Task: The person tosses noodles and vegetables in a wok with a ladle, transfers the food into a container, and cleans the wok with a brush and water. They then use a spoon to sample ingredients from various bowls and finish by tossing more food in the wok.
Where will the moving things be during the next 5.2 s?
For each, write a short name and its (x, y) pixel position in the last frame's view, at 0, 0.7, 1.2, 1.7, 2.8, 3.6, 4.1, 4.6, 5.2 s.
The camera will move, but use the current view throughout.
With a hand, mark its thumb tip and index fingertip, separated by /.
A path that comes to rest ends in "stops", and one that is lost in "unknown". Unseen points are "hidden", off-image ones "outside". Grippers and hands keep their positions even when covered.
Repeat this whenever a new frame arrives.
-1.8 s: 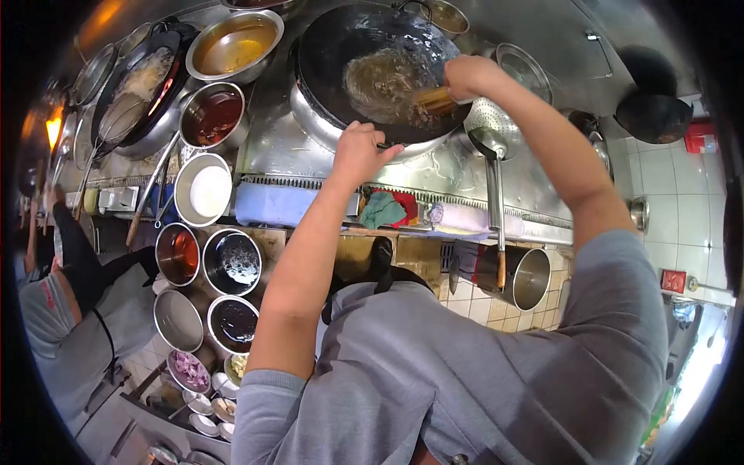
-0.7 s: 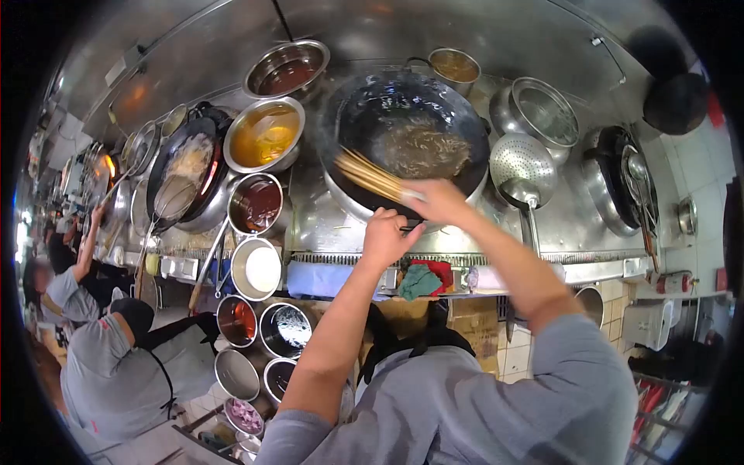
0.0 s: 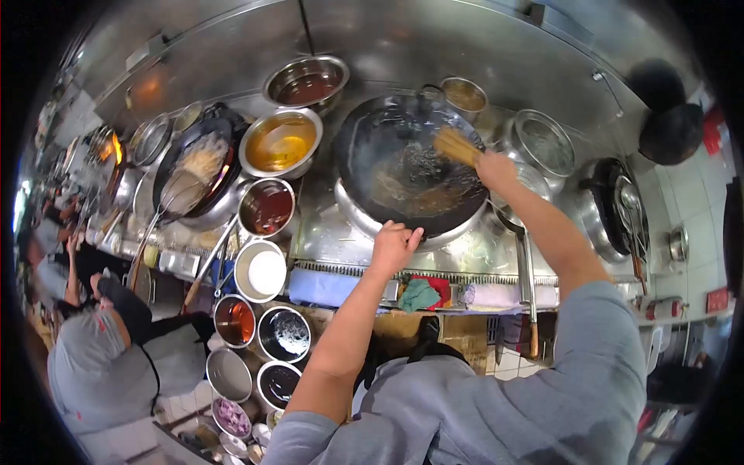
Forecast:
large black wok: (412, 163) (422, 169) (433, 185) (464, 166) (423, 173) (415, 166) (416, 163) (423, 167) (426, 164)
bamboo wok brush: (463, 150) (521, 145) (529, 241) (448, 199) hidden (492, 97) (489, 96) (528, 82) (400, 189)
left hand: (421, 230)/(409, 241) (389, 216)/(390, 227) (373, 211)/(365, 224) (399, 195)/(392, 213) (378, 217)/(377, 228) (397, 224)/(409, 232) (404, 226)/(412, 234) (402, 229)/(410, 237) (441, 242)/(436, 240)
right hand: (474, 168)/(475, 167) (535, 177)/(534, 175) (540, 285)/(542, 265) (465, 247)/(473, 226) (630, 55)/(632, 39) (492, 130)/(496, 128) (487, 134)/(494, 124) (536, 117)/(542, 108) (453, 213)/(441, 186)

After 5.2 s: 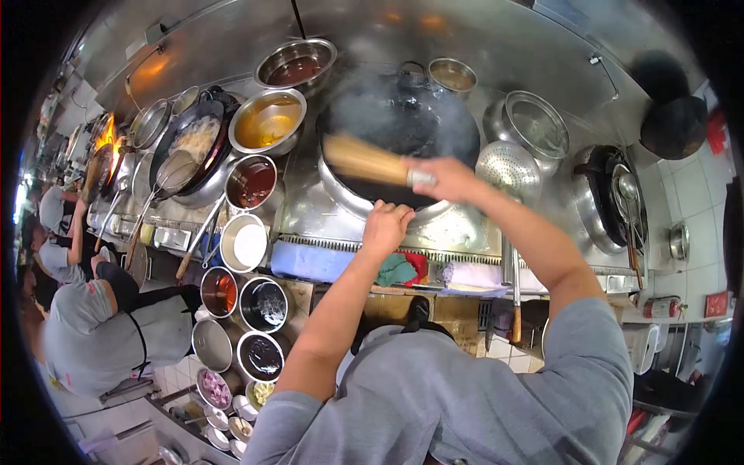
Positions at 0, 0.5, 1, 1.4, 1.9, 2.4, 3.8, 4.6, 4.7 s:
large black wok: (399, 137) (394, 136) (395, 138) (390, 141) (400, 142) (409, 144) (411, 160) hidden hidden
bamboo wok brush: (378, 164) (376, 151) (372, 139) (442, 102) (560, 64) (479, 240) (476, 237) hidden hidden
left hand: (412, 215)/(407, 213) (408, 214)/(403, 214) (408, 214)/(402, 212) (410, 215)/(405, 212) (410, 216)/(406, 212) (411, 219)/(403, 211) (389, 429)/(386, 427) outside outside
right hand: (424, 186)/(412, 158) (401, 168)/(401, 155) (400, 154)/(404, 147) (449, 135)/(457, 135) (558, 94)/(566, 85) (495, 270)/(498, 252) (418, 398)/(415, 394) (373, 375)/(374, 373) (362, 359)/(364, 358)

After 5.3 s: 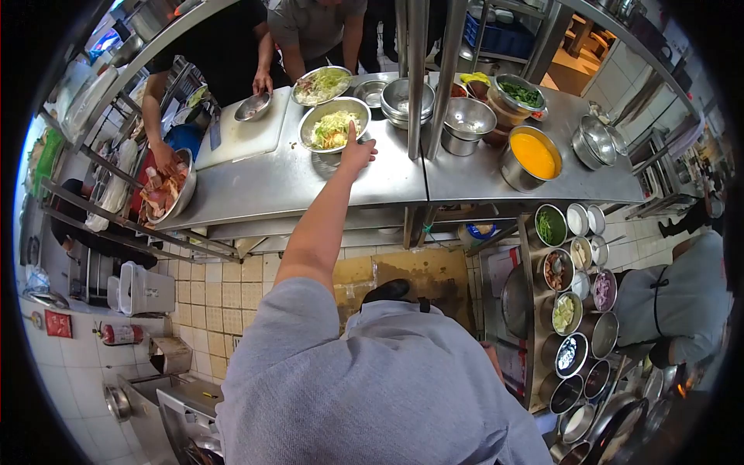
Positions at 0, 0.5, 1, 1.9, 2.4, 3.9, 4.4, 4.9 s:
steel bowl of shredded cabbage and carrot: (335, 124) (334, 124) (334, 126) (286, 162) (276, 175) stops
left hand: (374, 143)/(348, 124) (376, 139)/(349, 123) (353, 151)/(348, 145) (259, 183)/(261, 186) (327, 113)/(332, 112) (382, 213)/(384, 220) outside/(396, 2) (401, 4)/(401, 11)
right hand: (475, 344)/(472, 345) (483, 349)/(479, 352) (480, 346)/(477, 348) (490, 290)/(486, 293) (468, 289)/(469, 291) (556, 293)/(555, 290) (592, 262)/(589, 260) (596, 271)/(593, 270)

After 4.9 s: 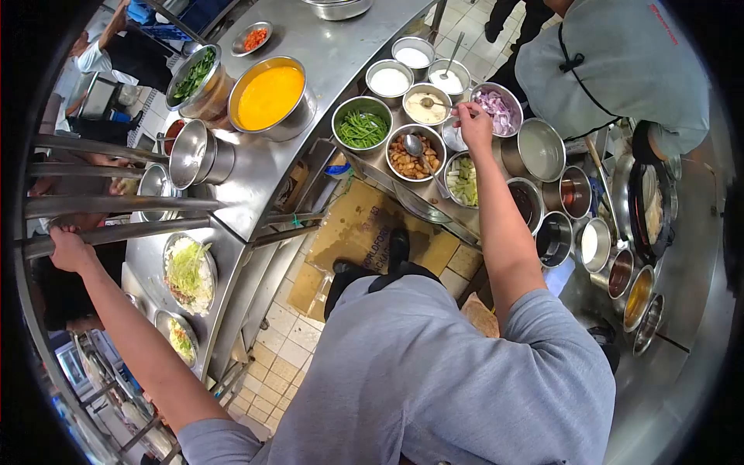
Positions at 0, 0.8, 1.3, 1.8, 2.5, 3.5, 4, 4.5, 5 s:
small steel seasoning spoon: (441, 105) (438, 109) (332, 160) (222, 234) (417, 88) (439, 86) (372, 116) (298, 159) (450, 70)

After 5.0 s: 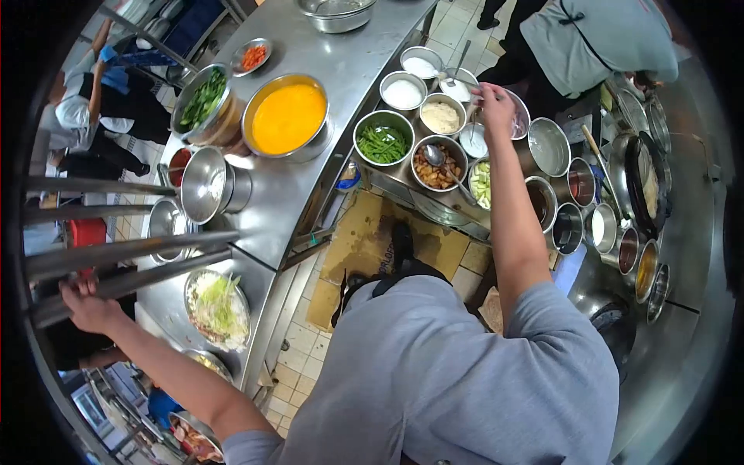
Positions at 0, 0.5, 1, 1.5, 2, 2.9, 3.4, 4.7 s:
small steel seasoning spoon: (465, 83) (435, 71) (434, 70) (446, 76) (446, 75) (400, 174) (361, 259) (476, 147)
right hand: (483, 86)/(478, 85) (450, 69)/(446, 71) (453, 67)/(448, 69) (467, 80)/(462, 76) (469, 80)/(464, 76) unknown

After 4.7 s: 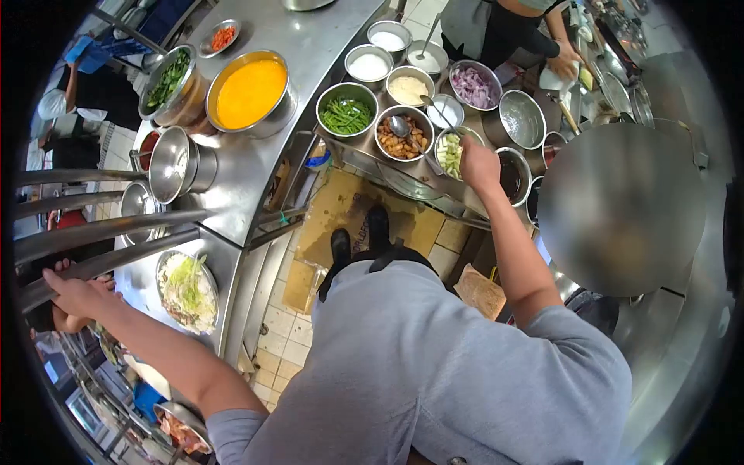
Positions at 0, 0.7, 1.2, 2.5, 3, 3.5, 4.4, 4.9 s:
small steel seasoning spoon: (443, 117) (424, 231) (318, 245) (371, 255) (326, 272) (333, 266) (342, 271) (347, 268)
left hand: (49, 271)/(58, 272) (423, 239)/(429, 246) (311, 256)/(305, 256) (358, 273)/(361, 282) (313, 285)/(315, 282) (316, 281)/(315, 278) (325, 283)/(320, 280) (329, 278)/(328, 277)
right hand: (468, 144)/(465, 138) (398, 289)/(390, 281) (448, 337)/(465, 333) (420, 275)/(422, 273) (347, 262)/(374, 253) (353, 260)/(376, 250) (367, 263)/(389, 256) (420, 263)/(437, 262)

